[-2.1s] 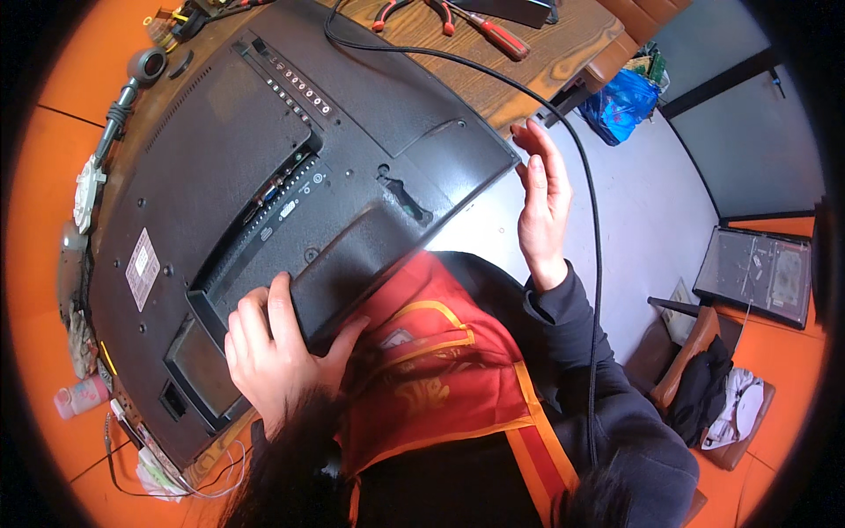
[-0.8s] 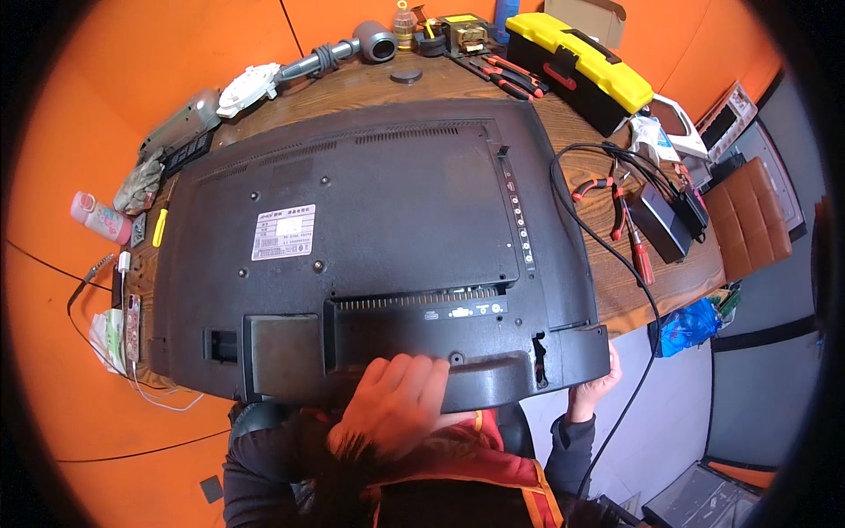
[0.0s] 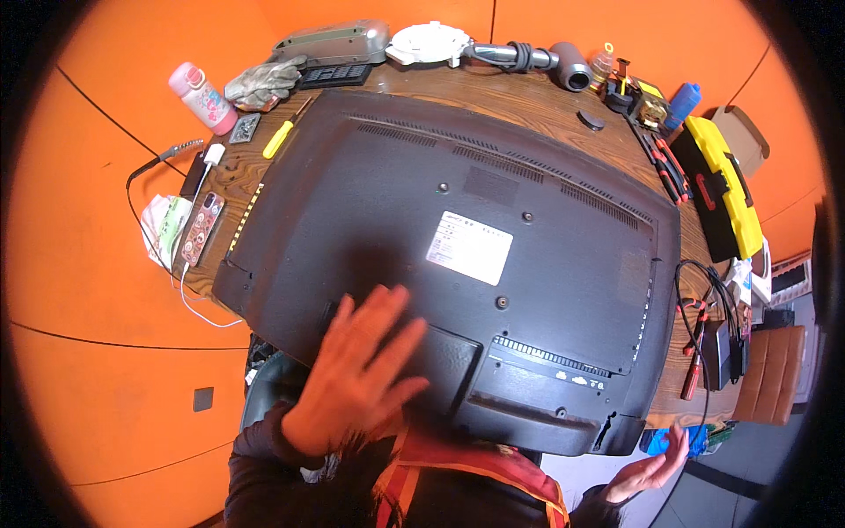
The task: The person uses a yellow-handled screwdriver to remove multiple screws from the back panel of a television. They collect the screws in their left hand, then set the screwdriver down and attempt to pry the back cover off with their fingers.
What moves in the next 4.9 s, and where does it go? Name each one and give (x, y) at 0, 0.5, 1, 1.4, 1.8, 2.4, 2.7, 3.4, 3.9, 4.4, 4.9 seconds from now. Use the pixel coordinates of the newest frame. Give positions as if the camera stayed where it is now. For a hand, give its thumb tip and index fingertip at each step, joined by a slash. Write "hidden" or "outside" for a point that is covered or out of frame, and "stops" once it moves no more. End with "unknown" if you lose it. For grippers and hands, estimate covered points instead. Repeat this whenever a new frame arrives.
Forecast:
black flat-screen television: (469, 280) (437, 261) (425, 262) (460, 270) (415, 269) (433, 272) (430, 268) (427, 248) (363, 252) (343, 253) (343, 253)
yellow-handled screwdriver: (280, 137) (280, 137) (280, 137) (280, 137) (280, 137) (280, 137) (280, 137) (280, 137) (280, 137) (277, 138) (239, 105)
left hand: (413, 382)/(422, 323) (290, 309)/(267, 269) (307, 316)/(279, 266) (255, 298)/(245, 264) (232, 283)/(236, 253) (250, 276)/(244, 247) (258, 307)/(237, 260) (260, 307)/(246, 259) (251, 303)/(241, 255) (214, 249)/(237, 231) (255, 204)/(265, 191)
right hand: (663, 453)/(684, 429) (527, 414)/(529, 397) (466, 438)/(510, 406) (478, 437)/(514, 389) (481, 426)/(520, 386) (509, 411)/(535, 370) (512, 411)/(544, 370) (511, 354)/(527, 332) (327, 133)/(323, 122) (289, 120)/(290, 121) (267, 95)/(266, 92)

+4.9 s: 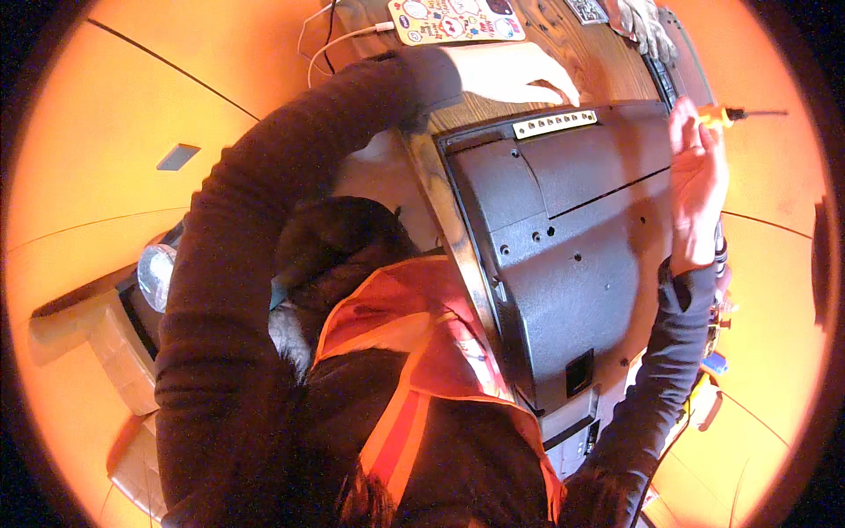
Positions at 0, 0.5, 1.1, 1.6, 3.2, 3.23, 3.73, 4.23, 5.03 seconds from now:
yellow-handled screwdriver: (720, 117) (633, 121) (623, 132) (590, 133) (557, 470) (554, 482) (575, 473) (590, 466) (590, 466)
red-handled screwdriver: (578, 473) (578, 473) (578, 473) (578, 473) (578, 473) (578, 473) (578, 473) (583, 463) (499, 498)
left hand: (563, 103)/(574, 102) (581, 123)/(605, 114) (594, 143)/(622, 135) (594, 140)/(616, 135) (440, 282)/(477, 256) (431, 290)/(467, 266) (423, 308)/(449, 293) (436, 342)/(455, 328) (521, 406)/(567, 409)
right hand: (710, 122)/(700, 100) (666, 120)/(649, 105) (671, 119)/(647, 114) (639, 94)/(621, 98) (543, 487)/(561, 468) (547, 489)/(563, 472) (605, 442)/(611, 449) (575, 461)/(576, 462) (489, 501)/(497, 498)

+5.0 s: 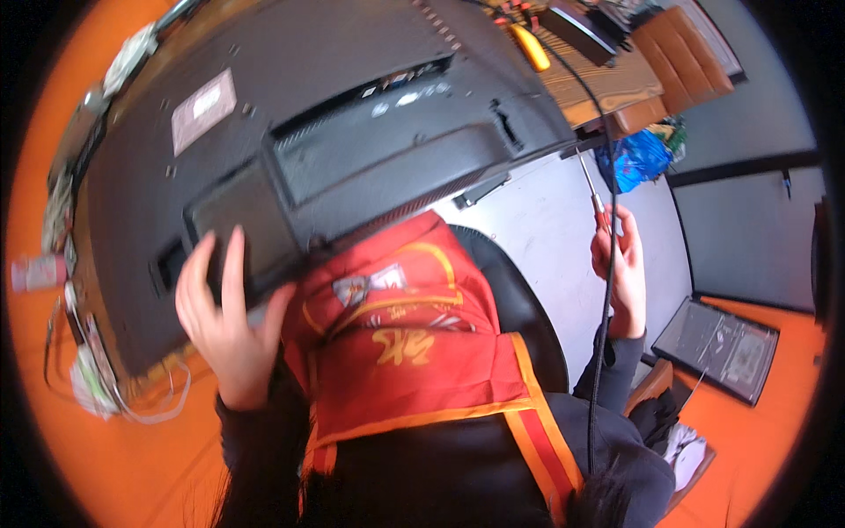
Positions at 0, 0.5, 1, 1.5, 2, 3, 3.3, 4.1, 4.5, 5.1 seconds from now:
black flat-screen television: (264, 132) (261, 181) (249, 186) (249, 186) (249, 186) (252, 173) (253, 171) (246, 163) (263, 139) (269, 144)
red-handled screwdriver: (598, 207) (431, 299) (386, 312) (276, 360) (219, 395) (389, 317) (407, 312) (394, 302) (475, 249) (558, 197)
left hand: (278, 286)/(237, 238) (294, 266)/(244, 248) (287, 251)/(246, 204) (169, 392)/(159, 382) (143, 354)/(118, 353) (245, 274)/(192, 245) (244, 277)/(186, 232) (248, 282)/(192, 238) (235, 305)/(190, 271) (234, 329)/(187, 309)
right hand: (599, 229)/(602, 207) (481, 276)/(466, 251) (444, 290)/(429, 258) (366, 323)/(337, 299) (333, 333)/(304, 310) (432, 318)/(416, 287) (454, 306)/(438, 275) (438, 296)/(428, 266) (495, 260)/(490, 233) (543, 217)/(552, 203)

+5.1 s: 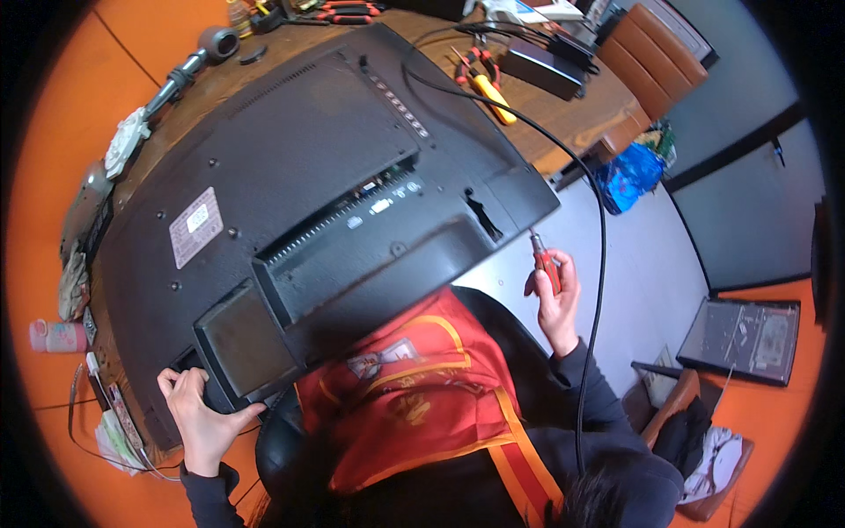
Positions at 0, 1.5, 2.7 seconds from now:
black flat-screen television: (264, 238) (215, 261) (226, 236)
red-handled screwdriver: (541, 255) (558, 265) (105, 295)
left hand: (253, 406)/(208, 390) (289, 391)/(239, 376) (278, 314)/(265, 292)
right hand: (536, 269)/(543, 253) (559, 259)/(559, 251) (113, 312)/(95, 274)

